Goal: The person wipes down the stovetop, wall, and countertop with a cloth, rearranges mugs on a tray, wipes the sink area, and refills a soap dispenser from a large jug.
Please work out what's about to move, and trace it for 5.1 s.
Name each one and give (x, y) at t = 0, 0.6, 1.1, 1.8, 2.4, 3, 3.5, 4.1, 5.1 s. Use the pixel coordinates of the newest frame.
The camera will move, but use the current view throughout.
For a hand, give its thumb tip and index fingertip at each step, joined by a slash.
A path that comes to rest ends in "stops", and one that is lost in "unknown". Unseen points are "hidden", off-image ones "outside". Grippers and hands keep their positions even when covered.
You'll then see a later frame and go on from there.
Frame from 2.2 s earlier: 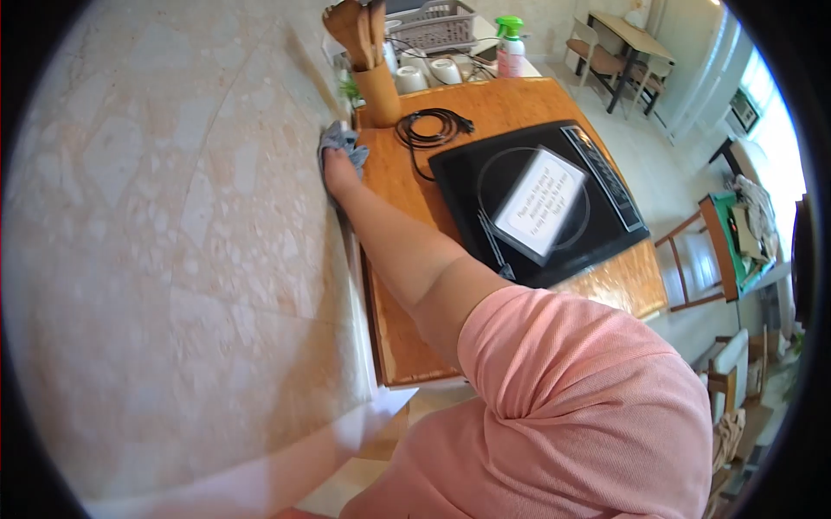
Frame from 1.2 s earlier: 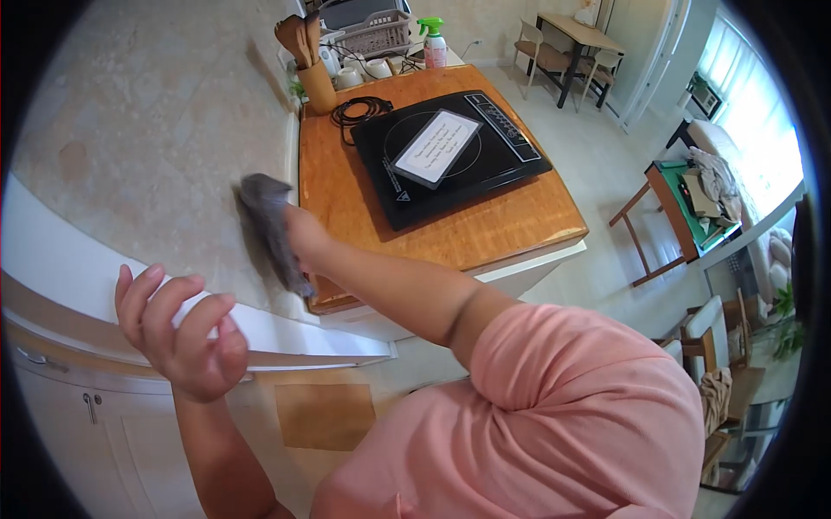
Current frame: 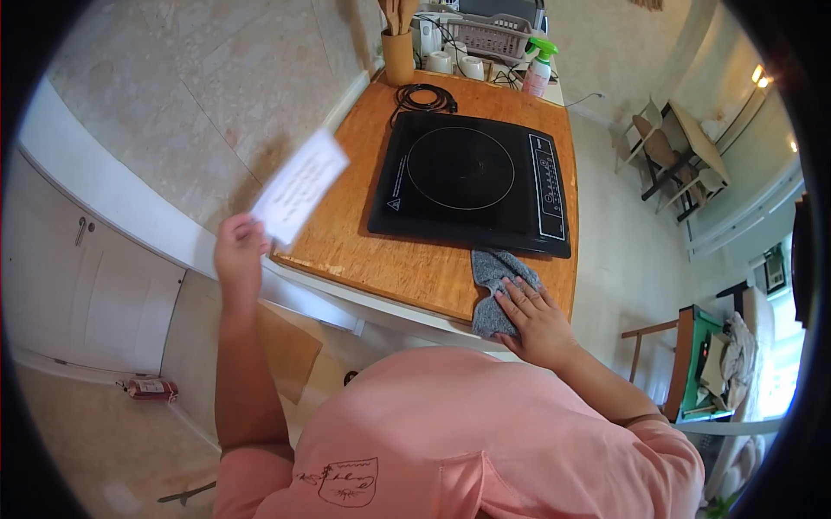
gray cleaning cloth: (499, 288) (496, 288) hidden hidden hidden (498, 287) (492, 286) (486, 285) (326, 160)
laminated paper sign: (300, 188) (260, 199) (260, 195) (279, 213) (269, 194) (261, 191) stops
left hand: (257, 225)/(250, 216) (237, 243)/(229, 237) (236, 238)/(230, 216) (261, 251)/(247, 239) (238, 228)/(236, 227) (233, 229)/(228, 206) (245, 243)/(229, 199) (228, 250)/(204, 209) (175, 259)/(172, 274)

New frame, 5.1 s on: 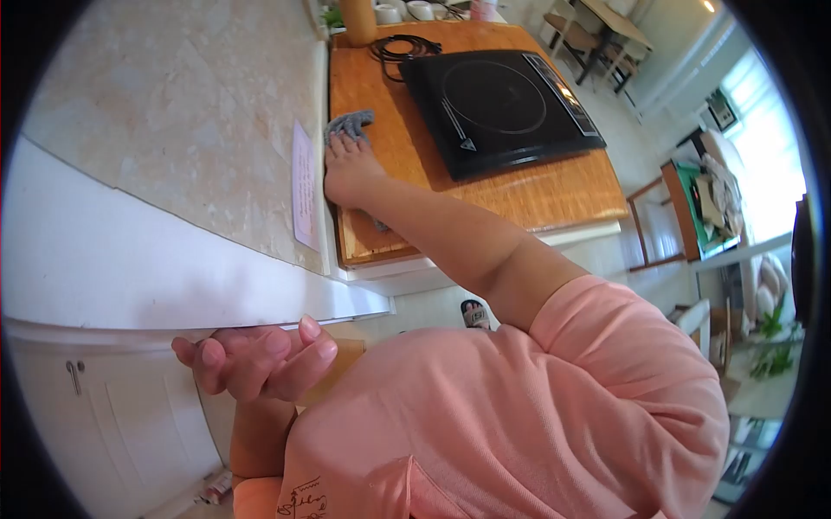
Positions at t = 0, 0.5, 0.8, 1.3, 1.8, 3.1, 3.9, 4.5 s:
gray cleaning cloth: (349, 132) (351, 195) (349, 245) (367, 306) (377, 283) (640, 262) (634, 263) (651, 226)
black induction cooktop: (497, 104) (497, 104) (497, 104) (497, 104) (497, 104) (497, 104) (500, 124) (478, 139)
left hand: (300, 320)/(319, 343) (295, 342)/(317, 360) (286, 338)/(300, 369) (293, 331)/(308, 366) (300, 329)/(308, 356) (527, 194)/(519, 192) (495, 176)/(503, 187) (460, 201)/(472, 215)
right hand: (331, 172)/(332, 140) (341, 259)/(336, 221) (357, 285)/(340, 267) (391, 325)/(379, 322) (368, 298)/(353, 279) (645, 251)/(652, 232) (642, 252)/(643, 237) (659, 213)/(658, 196)

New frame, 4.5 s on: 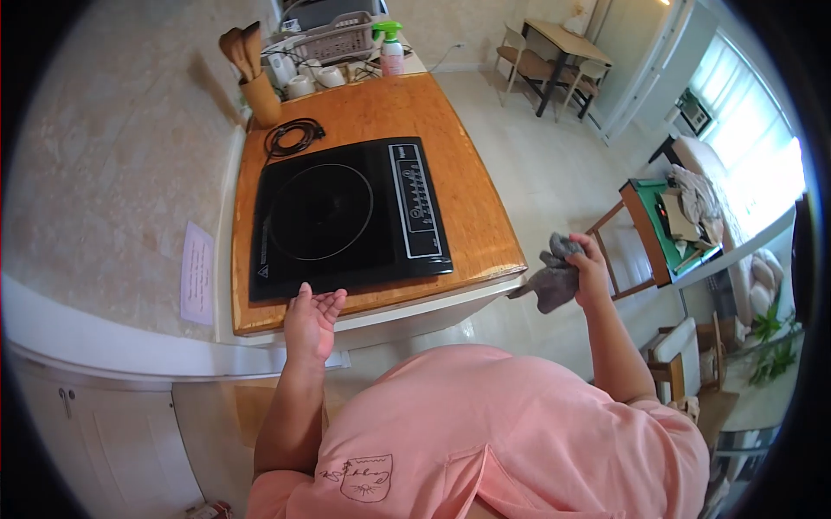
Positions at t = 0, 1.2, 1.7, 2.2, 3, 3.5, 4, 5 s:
gray cleaning cloth: (554, 276) (467, 174) (428, 92) (425, 73) (399, 77) (399, 77) (400, 71) (411, 47)
black induction cooktop: (340, 215) (322, 208) stops
spray bottle with green trigger: (391, 51) (391, 51) (391, 51) (386, 31) (403, 100) (406, 83) stops
smartphone in pink case: hidden (393, 55) (393, 55) (393, 55) (393, 55) (387, 58) (388, 47) (320, 131)
black charging cable: hidden (356, 103) (356, 103) (356, 103) (356, 103) (356, 103) (356, 103) (395, 115)
left hand: (303, 283)/(318, 293) (535, 171)/(525, 164) (412, 52)/(379, 41) (400, 31)/(378, 28) (411, 97)/(397, 103) (422, 67)/(412, 58) (408, 73)/(388, 76) (411, 60)/(402, 64)
right hand: (568, 258)/(568, 237) (485, 192)/(463, 189) (439, 98)/(424, 97) (437, 78)/(423, 81) (391, 56)/(378, 50) (407, 52)/(380, 45) (402, 28)/(374, 39) (342, 92)/(302, 105)

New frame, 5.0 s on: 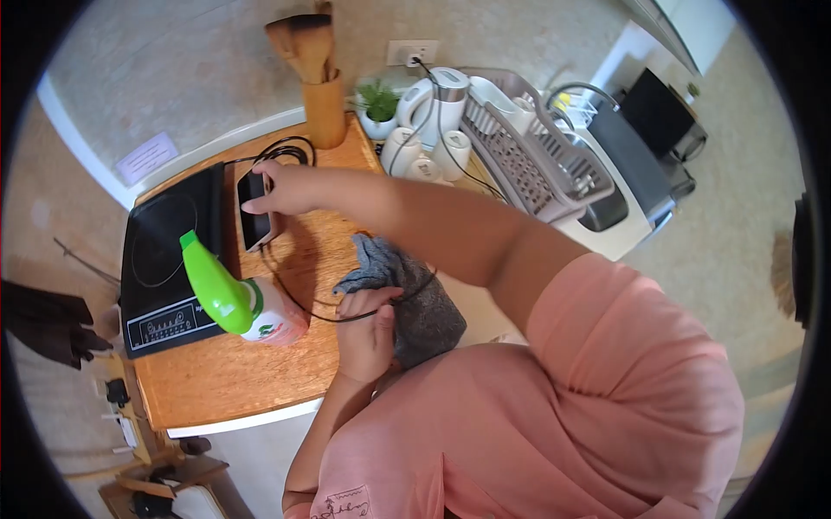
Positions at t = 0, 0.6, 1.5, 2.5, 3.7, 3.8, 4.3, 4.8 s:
gray cleaning cloth: (405, 301) (438, 310) (438, 310) (408, 284) (495, 297) (495, 297) (495, 297) (484, 295)
black charging cable: (390, 301) (424, 232) (321, 182) (342, 178) (344, 209) stops
gray plastic dish rack: (532, 145) (532, 145) (532, 145) (532, 145) (532, 145) (536, 156) stops
left hand: (400, 310)/(398, 292) (322, 315)/(337, 296) (350, 332)/(374, 309) (420, 208)/(413, 199) (434, 224)/(431, 215) stops
right hand: (245, 213)/(258, 169) (437, 244)/(455, 218) (312, 246)/(278, 229) (422, 342)/(404, 320) (575, 225)/(576, 225) (572, 218)/(566, 221) (574, 214)/(567, 215) (538, 291)/(534, 275)

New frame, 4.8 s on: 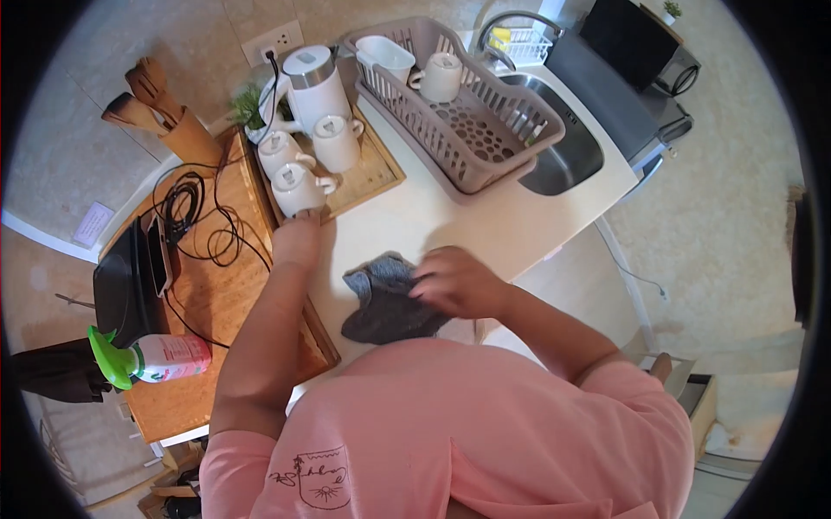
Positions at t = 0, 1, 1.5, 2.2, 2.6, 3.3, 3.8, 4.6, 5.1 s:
gray cleaning cloth: (390, 298) (342, 219) (404, 194) hidden hidden (396, 170) (467, 233) (545, 202) (521, 227)
white mug: (335, 143) (332, 128) (333, 127) (333, 118) (334, 116) (335, 128) (337, 136) stops
white electric kettle: (313, 87) (311, 79) (313, 78) (315, 69) (320, 66) (321, 72) (327, 79) stops
left hand: (310, 228)/(309, 221) (304, 211)/(302, 205) (299, 212)/(296, 206) (296, 208)/(294, 202) (293, 205)/(292, 201) (300, 213)/(297, 207) (312, 223)/(305, 219) (449, 95)/(450, 64) (442, 83)/(466, 58)
right hand: (430, 303)/(416, 287) (289, 246)/(286, 230) (378, 195)/(377, 183) (282, 210)/(277, 202) (290, 196)/(286, 186) (392, 168)/(401, 154) (466, 247)/(460, 219) (560, 200)/(556, 186) (583, 248)/(584, 234)

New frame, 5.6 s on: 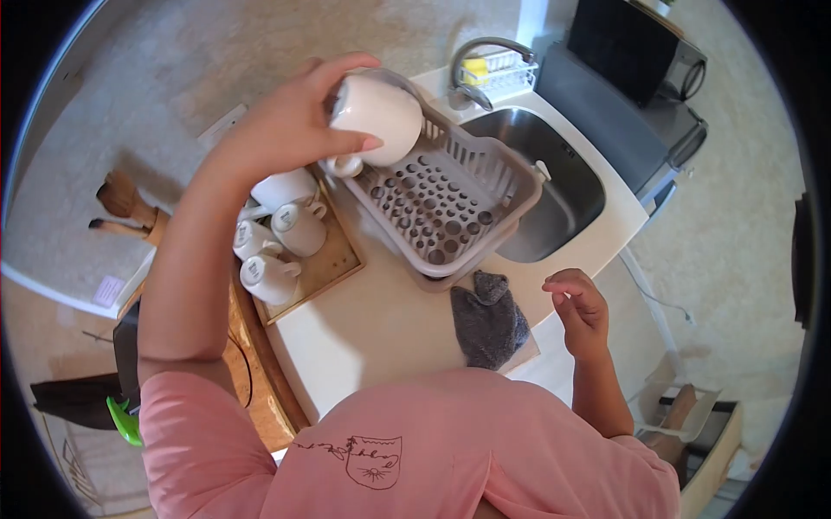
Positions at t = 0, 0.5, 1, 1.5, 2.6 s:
white mug: (375, 119) (323, 272) (316, 258) (313, 255) (293, 263)
white mug: (299, 228) (299, 228) (299, 228) (291, 218) (265, 234)
white electric kettle: (282, 189) (282, 189) (282, 189) (282, 189) (265, 171)
left hand: (360, 141)/(364, 77) (319, 244)/(289, 233) (274, 244)/(260, 222) (284, 238)/(285, 208) (233, 239)/(207, 215)
right hand: (554, 294)/(549, 288) (321, 316)/(327, 253) (345, 269)/(338, 245) (329, 275)/(329, 230) (211, 197)/(224, 181)

